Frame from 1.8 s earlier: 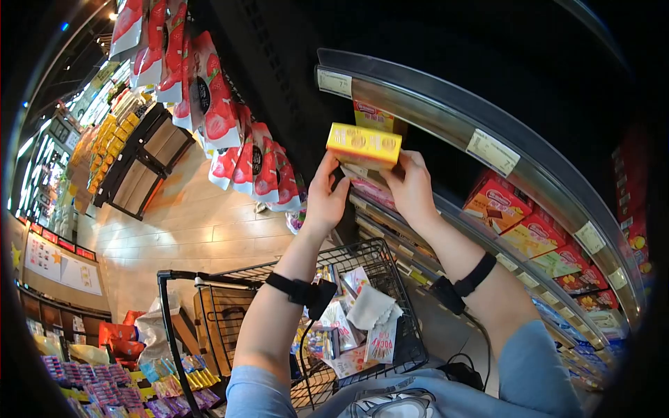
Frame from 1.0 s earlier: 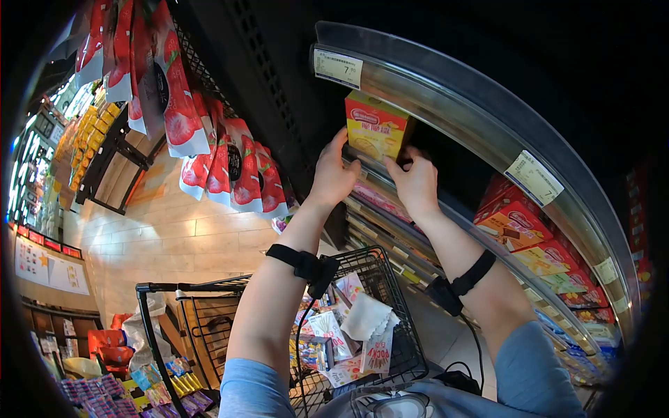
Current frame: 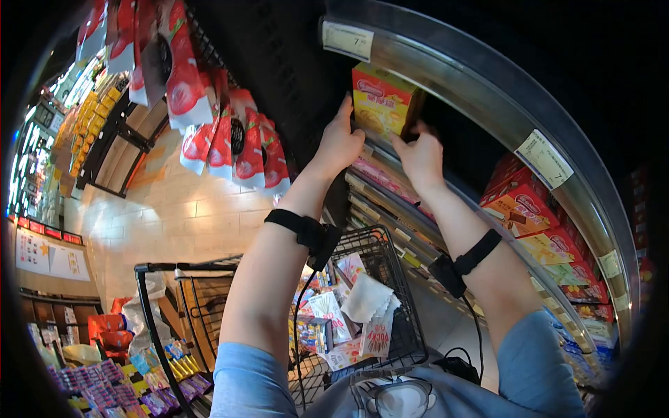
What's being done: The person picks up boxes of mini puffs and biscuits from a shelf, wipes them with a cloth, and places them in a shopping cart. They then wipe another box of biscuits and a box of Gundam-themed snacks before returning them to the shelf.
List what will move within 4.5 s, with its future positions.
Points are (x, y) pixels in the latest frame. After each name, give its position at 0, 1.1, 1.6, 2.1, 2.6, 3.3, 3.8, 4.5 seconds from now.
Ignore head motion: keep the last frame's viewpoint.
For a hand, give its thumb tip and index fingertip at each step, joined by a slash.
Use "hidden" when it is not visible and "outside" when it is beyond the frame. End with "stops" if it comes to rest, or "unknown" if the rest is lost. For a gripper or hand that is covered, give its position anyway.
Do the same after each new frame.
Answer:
white cloth: (368, 299) (359, 298) (410, 313) (327, 399) (368, 389) (374, 389) outside (384, 373)
blue Gundam-themed snack box: (309, 334) (302, 338) (294, 327) (325, 335) (342, 390) (344, 403) (330, 357) (306, 362)
left hand: (356, 129)/(349, 94) (299, 333)/(302, 341) (285, 316)/(299, 320) (284, 358)/(335, 342) (294, 404)/(315, 365) (334, 398)/(336, 350) (275, 379)/(329, 366) (258, 371)/(292, 336)
right hand: (393, 137)/(412, 126) (374, 311)/(375, 304) (409, 313)/(409, 296) (352, 405)/(316, 408) (377, 382)/(355, 371) (384, 382)/(358, 375) outside (379, 363)/(357, 352)

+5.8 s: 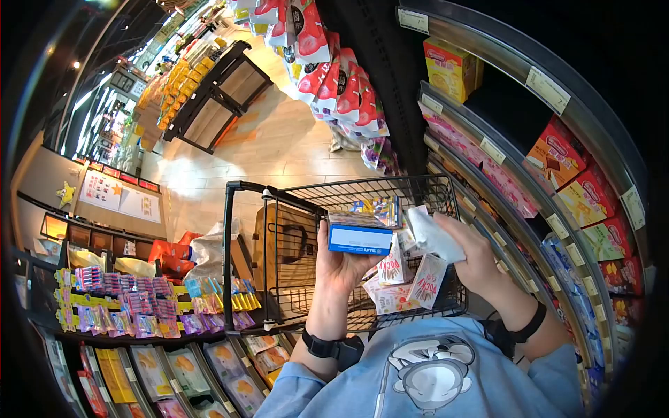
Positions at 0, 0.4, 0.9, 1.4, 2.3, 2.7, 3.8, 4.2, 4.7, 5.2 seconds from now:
white cloth: (433, 235) (437, 282) stops
blue Gundam-themed snack box: (361, 232) (394, 244) (469, 227) (592, 207) hidden hidden hidden (646, 180) (629, 194) (582, 216)
left hand: (330, 218)/(362, 212) (378, 221)/(406, 228) (447, 250)/(428, 199) (559, 241)/(562, 176) unknown
right hand: (451, 252)/(436, 221) (440, 270)/(431, 219) (498, 235)/(498, 191) (598, 276)/(615, 216) unknown

